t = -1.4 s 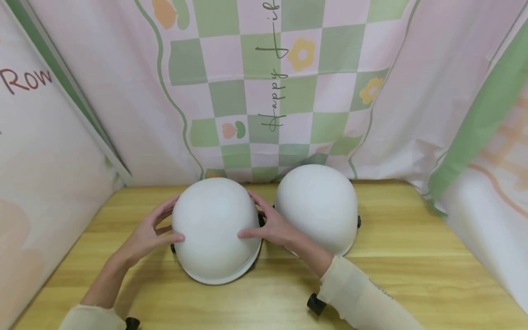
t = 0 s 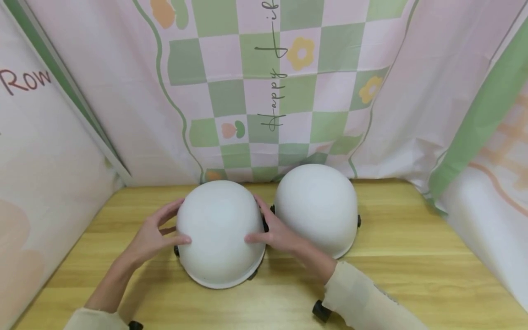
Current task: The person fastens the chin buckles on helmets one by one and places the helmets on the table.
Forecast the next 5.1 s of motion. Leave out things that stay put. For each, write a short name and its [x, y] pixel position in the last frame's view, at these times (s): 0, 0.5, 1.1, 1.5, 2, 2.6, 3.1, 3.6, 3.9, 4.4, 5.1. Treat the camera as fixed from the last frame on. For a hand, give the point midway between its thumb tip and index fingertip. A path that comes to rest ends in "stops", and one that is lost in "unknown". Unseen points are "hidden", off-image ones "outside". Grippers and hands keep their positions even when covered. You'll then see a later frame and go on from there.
white helmet: [221, 234] [219, 227] [222, 233] [222, 231] [220, 227] [214, 224] stops
left hand: [200, 217] [198, 212] [200, 217] [200, 217] [198, 212] [196, 204] [251, 201] [284, 201] [294, 203] [304, 196] [301, 196]
right hand: [260, 211] [258, 207] [260, 208] [260, 209] [258, 206] [252, 206] [278, 199] [317, 190] [336, 189] [356, 192] [360, 197]

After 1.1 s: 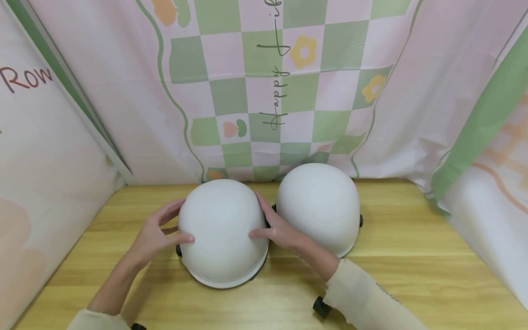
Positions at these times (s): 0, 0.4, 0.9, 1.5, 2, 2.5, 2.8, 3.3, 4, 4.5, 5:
white helmet: [224, 233] [224, 231] [221, 226] [216, 223] stops
left hand: [201, 216] [202, 216] [199, 212] [198, 203] [253, 200] [286, 201] [296, 203] [306, 195] [303, 196] [304, 195] [304, 187]
right hand: [262, 208] [262, 208] [259, 205] [254, 206] [280, 199] [320, 189] [339, 188] [359, 191] [362, 197] stops

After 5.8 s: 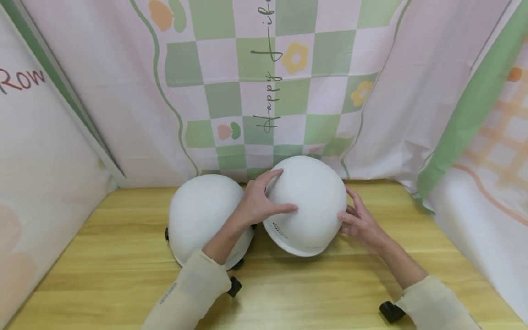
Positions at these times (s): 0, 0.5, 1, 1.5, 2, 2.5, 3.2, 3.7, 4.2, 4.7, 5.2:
white helmet: [305, 205] [303, 206] [304, 205] [311, 201] [311, 200] [312, 199] [316, 198] [318, 198] [321, 198] stops
left hand: [300, 187] [301, 188] [305, 186] [308, 178] [297, 174] [296, 174] [298, 170] [291, 169] [286, 176] [283, 178] [284, 183]
right hand: [351, 199] [349, 201] [349, 204] [356, 204] [356, 199] [345, 182] [310, 176] [313, 176] [330, 172] [348, 167] [365, 169]

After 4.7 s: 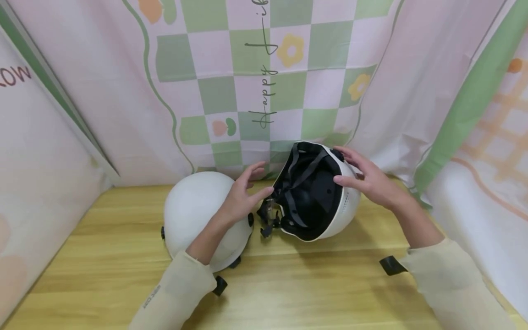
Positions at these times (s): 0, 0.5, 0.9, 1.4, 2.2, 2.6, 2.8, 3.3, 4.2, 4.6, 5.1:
white helmet: [318, 191] [319, 190] [326, 193] [326, 198] [324, 203] stops
left hand: [280, 174] [281, 180] [285, 186] [286, 189] [287, 193] stops
right hand: [346, 162] [363, 165] [372, 175] [371, 185] [363, 187] [359, 174] [340, 182] [301, 193] [302, 187] [308, 194] [325, 194]

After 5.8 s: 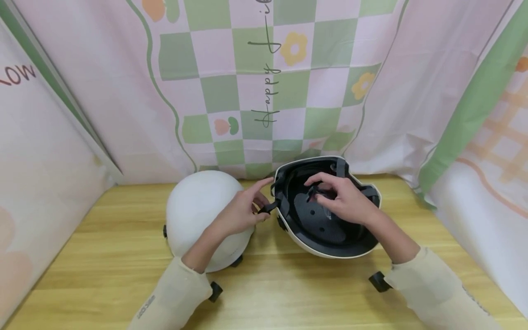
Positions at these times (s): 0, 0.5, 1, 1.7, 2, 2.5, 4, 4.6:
left hand: [283, 197] [278, 189] [271, 180] [283, 186] [293, 192] [299, 197] [302, 198] [298, 197]

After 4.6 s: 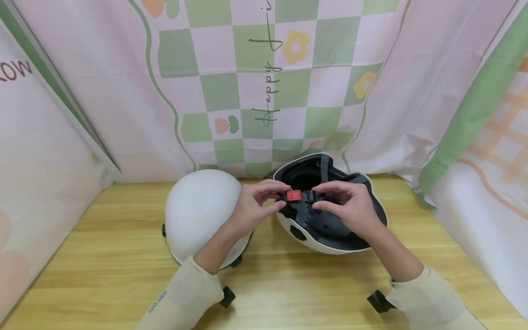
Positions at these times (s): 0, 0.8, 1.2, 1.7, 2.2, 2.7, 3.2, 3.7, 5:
left hand: [298, 197] [297, 198] [297, 198] [300, 199] [300, 200] [297, 198] [293, 193] [290, 187] [293, 188]
right hand: [325, 198] [324, 199] [323, 198] [320, 199] [325, 198] [342, 190] [347, 191] [374, 175] [380, 184]

